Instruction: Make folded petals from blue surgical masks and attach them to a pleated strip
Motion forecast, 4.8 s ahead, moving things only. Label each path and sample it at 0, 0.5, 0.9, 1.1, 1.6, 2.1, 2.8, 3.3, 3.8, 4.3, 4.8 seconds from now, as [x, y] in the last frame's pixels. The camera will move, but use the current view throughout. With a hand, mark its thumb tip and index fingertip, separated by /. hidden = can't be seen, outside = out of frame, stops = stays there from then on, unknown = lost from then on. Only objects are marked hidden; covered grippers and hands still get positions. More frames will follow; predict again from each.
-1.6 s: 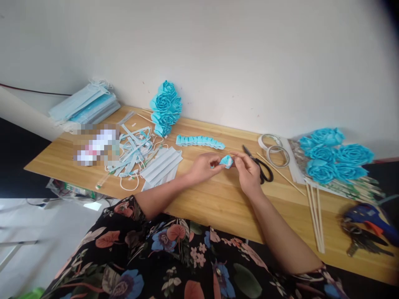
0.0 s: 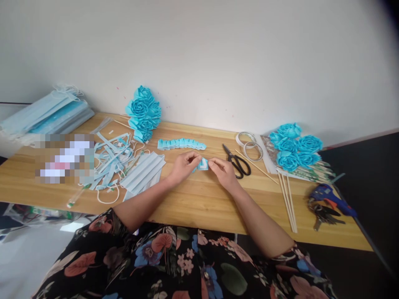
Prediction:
left hand: [202, 157]/[199, 164] [204, 161]/[199, 166] [203, 163]/[200, 167] [203, 162]/[201, 165] [202, 161]/[202, 163] [204, 161]/[203, 162] [203, 161]/[202, 166] [202, 160]/[201, 166] [201, 158]/[198, 147] [207, 164]/[199, 168] [202, 161]/[195, 165]
right hand: [209, 162]/[208, 169] [208, 162]/[209, 168] [208, 162]/[209, 168] [207, 164]/[206, 168] [208, 163]/[208, 166] [208, 164]/[206, 167] [208, 164]/[205, 168] [207, 164]/[205, 168] [210, 161]/[208, 164] [208, 162]/[209, 166] [214, 157]/[211, 159]

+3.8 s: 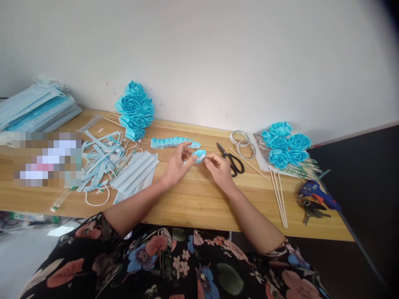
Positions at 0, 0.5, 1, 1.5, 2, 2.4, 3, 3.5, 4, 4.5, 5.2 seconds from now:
folded blue petal: [199, 155] [199, 158] [198, 155] [197, 155] [196, 156] [196, 156] [197, 153] [196, 149] [185, 139] [189, 141] [189, 141]
left hand: [195, 156]/[192, 146] [201, 162]/[194, 166] [196, 159]/[189, 164] [197, 160]/[191, 165] [198, 160]/[191, 166] [199, 160]/[189, 167] [196, 158]/[188, 164] [193, 153]/[185, 160] [185, 143]/[183, 154] [188, 147]/[186, 158] [187, 146]/[184, 150]
right hand: [204, 159]/[203, 163] [202, 160]/[204, 164] [208, 155]/[205, 157] [202, 160]/[199, 160] [204, 160]/[200, 161] [203, 160]/[200, 162] [225, 146]/[221, 148] [139, 124]/[140, 131] [180, 124]/[173, 111] [191, 147]/[194, 150] [194, 150]/[192, 151]

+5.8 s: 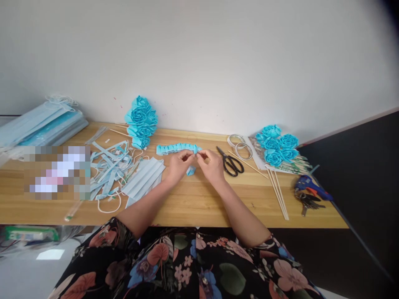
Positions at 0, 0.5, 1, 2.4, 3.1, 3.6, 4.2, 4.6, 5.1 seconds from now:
left hand: [194, 155]/[194, 159] [194, 155]/[193, 158] [194, 153]/[191, 157] [193, 153]/[190, 157] [195, 156]/[194, 160] [195, 156]/[194, 160] [193, 154]/[192, 158] [190, 152]/[189, 151] [193, 156]/[195, 156]
right hand: [199, 155]/[198, 157] [199, 157]/[195, 156] [202, 154]/[197, 155] [202, 156]/[200, 156] [200, 156]/[197, 158] [199, 156]/[196, 158] [207, 151]/[204, 149] [200, 155]/[199, 157] [199, 155]/[199, 159]

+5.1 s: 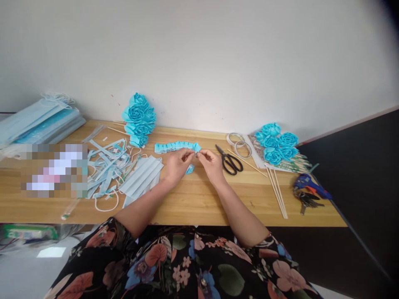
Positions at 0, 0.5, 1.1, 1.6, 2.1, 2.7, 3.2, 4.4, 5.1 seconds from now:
folded blue petal: [196, 149] [196, 150] [196, 150] [195, 150] [204, 143] [215, 136] [211, 139] [207, 143] [202, 146]
left hand: [192, 154]/[194, 155] [192, 156]/[194, 156] [191, 156]/[194, 158] [190, 152]/[190, 156] [163, 130]/[163, 135] [119, 148]/[122, 141] [188, 155]/[190, 156] stops
right hand: [198, 154]/[198, 157] [198, 155]/[196, 158] [198, 156]/[196, 159] [198, 155]/[196, 158] [206, 148]/[206, 150] [217, 140]/[219, 143] [213, 143]/[215, 143] [211, 146]/[212, 148] [207, 150]/[205, 149]

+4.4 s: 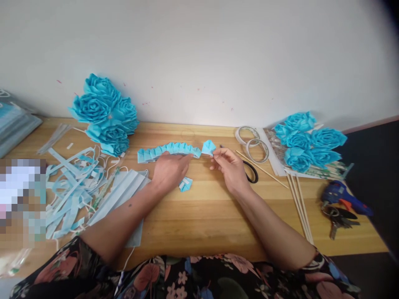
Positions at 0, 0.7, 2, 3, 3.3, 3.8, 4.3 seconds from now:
folded blue petal: [208, 149] [201, 152] [202, 153] [202, 149] [200, 150] [199, 153] [199, 154]
left hand: [181, 162]/[191, 158] [184, 163]/[189, 161] [185, 163]/[189, 160] [184, 161]/[192, 158] [187, 163]/[189, 166] [185, 162]/[189, 162] [183, 162]/[190, 160]
right hand: [214, 155]/[214, 155] [208, 159]/[205, 155] [208, 160]/[199, 158] [210, 157]/[205, 149] [208, 159]/[200, 155] [206, 162]/[197, 159] [208, 160]/[201, 157]

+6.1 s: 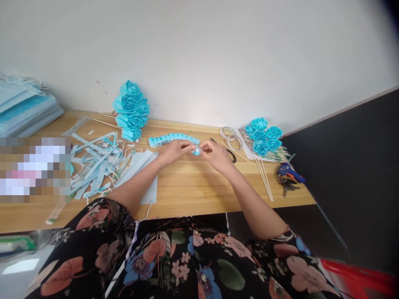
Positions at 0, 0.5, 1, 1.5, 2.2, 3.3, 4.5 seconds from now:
folded blue petal: [196, 150] [195, 138] [194, 138] [188, 138] [192, 139] stops
left hand: [196, 147]/[193, 152] [194, 139]/[190, 144] [190, 134]/[189, 140] [191, 138]/[186, 144] [189, 143]/[189, 145] [186, 146]/[188, 148] [186, 145]/[188, 148]
right hand: [201, 153]/[200, 150] [202, 138]/[199, 134] [198, 139]/[198, 142] [194, 140]/[193, 144] [195, 142]/[192, 145] stops

